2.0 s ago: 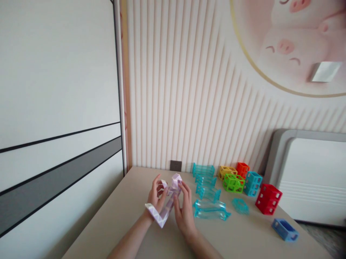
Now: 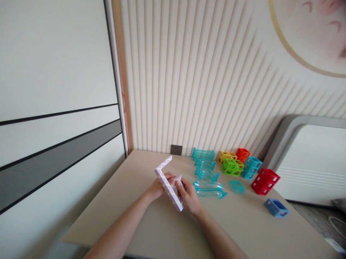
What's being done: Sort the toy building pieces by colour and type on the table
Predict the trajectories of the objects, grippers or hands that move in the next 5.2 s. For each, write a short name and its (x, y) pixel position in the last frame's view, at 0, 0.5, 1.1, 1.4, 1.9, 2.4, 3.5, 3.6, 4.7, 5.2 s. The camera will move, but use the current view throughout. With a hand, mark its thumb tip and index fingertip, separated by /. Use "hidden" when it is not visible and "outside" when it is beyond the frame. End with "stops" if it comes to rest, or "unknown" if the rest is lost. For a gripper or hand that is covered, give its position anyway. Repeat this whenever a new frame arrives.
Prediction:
lilac and white snake puzzle: (169, 188) (176, 180) (171, 182) (171, 181) (168, 181) (170, 179) (167, 179) (168, 179) (171, 175) (169, 174)
left hand: (176, 179)/(178, 182) (169, 172)/(177, 173) (165, 165)/(166, 165) (164, 165)/(164, 164) (155, 161)/(156, 160) (157, 163)/(160, 161) (151, 162)/(155, 163) (151, 162)/(155, 164) (155, 163)/(157, 159) (153, 163)/(157, 159)
right hand: (177, 181)/(173, 185) (183, 177)/(182, 176) (178, 180)/(179, 178) (177, 182)/(179, 178) (185, 177)/(173, 175) (178, 179)/(172, 191) (172, 187)/(170, 178) (172, 187)/(169, 178) (176, 182)/(172, 179) (174, 185)/(171, 177)

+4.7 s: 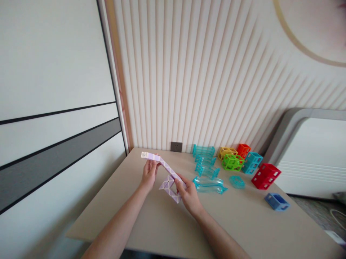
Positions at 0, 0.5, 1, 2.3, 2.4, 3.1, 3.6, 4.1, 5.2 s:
lilac and white snake puzzle: (170, 171) (168, 171) (164, 171) (163, 167) (162, 166) (165, 168) (167, 168) (163, 165) (162, 165)
left hand: (154, 160)/(156, 156) (152, 160)/(156, 157) (147, 158)/(153, 158) (165, 168)/(164, 163) (165, 168)/(164, 162) (165, 169)/(164, 164) (165, 167)/(163, 165) (160, 162)/(158, 161) (174, 171)/(169, 167)
right hand: (175, 179)/(171, 175) (173, 182)/(170, 174) (173, 183)/(170, 173) (175, 179)/(172, 173) (174, 180)/(172, 174) (180, 178)/(178, 170) (186, 179)/(177, 171) (184, 172)/(183, 166) (178, 175)/(177, 175)

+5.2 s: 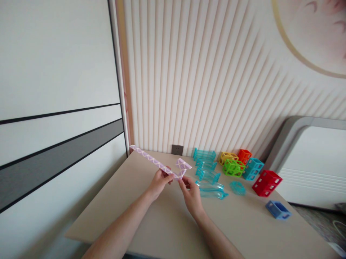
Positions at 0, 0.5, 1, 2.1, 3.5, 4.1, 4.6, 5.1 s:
lilac and white snake puzzle: (164, 168) (163, 168) (165, 169) (166, 173) (158, 165) (158, 166) (160, 167) (157, 166)
left hand: (175, 174)/(170, 170) (175, 176)/(171, 170) (177, 182)/(172, 172) (167, 173)/(168, 173) (173, 171)/(167, 169) (175, 175)/(168, 170) (174, 175)/(168, 168) (172, 173)/(166, 168)
right hand: (179, 178)/(178, 178) (178, 179)/(177, 179) (179, 180)/(183, 188) (180, 184)/(187, 172) (179, 179)/(180, 174) (175, 182)/(177, 186) (178, 184)/(180, 177) (178, 180)/(182, 178)

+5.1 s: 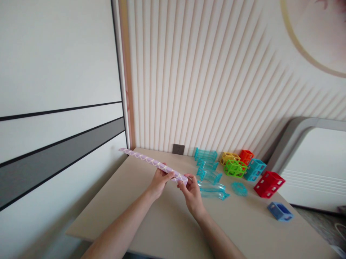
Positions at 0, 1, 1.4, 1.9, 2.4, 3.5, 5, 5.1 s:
lilac and white snake puzzle: (158, 165) (156, 163) (154, 164) (154, 162) (156, 164) (153, 158) stops
left hand: (174, 173)/(167, 167) (179, 177)/(171, 167) (173, 172)/(167, 166) (175, 172)/(167, 168) (180, 178)/(172, 169) (179, 180)/(171, 169) (177, 174)/(170, 169) (176, 174)/(169, 168)
right hand: (180, 180)/(183, 177) (180, 182)/(184, 184) (185, 178)/(183, 169) (181, 179)/(182, 171) (181, 179)/(180, 178) (182, 178)/(182, 187) (185, 182)/(182, 179) (185, 184)/(181, 180)

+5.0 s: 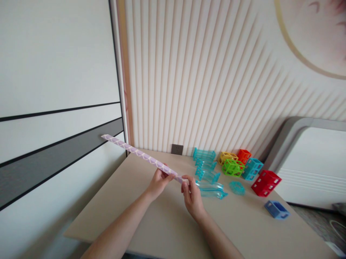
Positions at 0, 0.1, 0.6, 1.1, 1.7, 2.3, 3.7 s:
lilac and white snake puzzle: (149, 158) (149, 160) (154, 163) (142, 177) (142, 170) (151, 166) (239, 222)
left hand: (175, 174)/(168, 169) (174, 174)/(168, 168) (173, 176)/(169, 171) (176, 179)/(170, 175) (174, 178)/(171, 174) (171, 174)/(169, 166) (193, 217)/(192, 214)
right hand: (184, 182)/(180, 179) (183, 184)/(179, 180) (185, 189)/(179, 185) (185, 177)/(180, 180) (179, 183)/(175, 181) (185, 182)/(182, 178) (301, 232)/(300, 230)

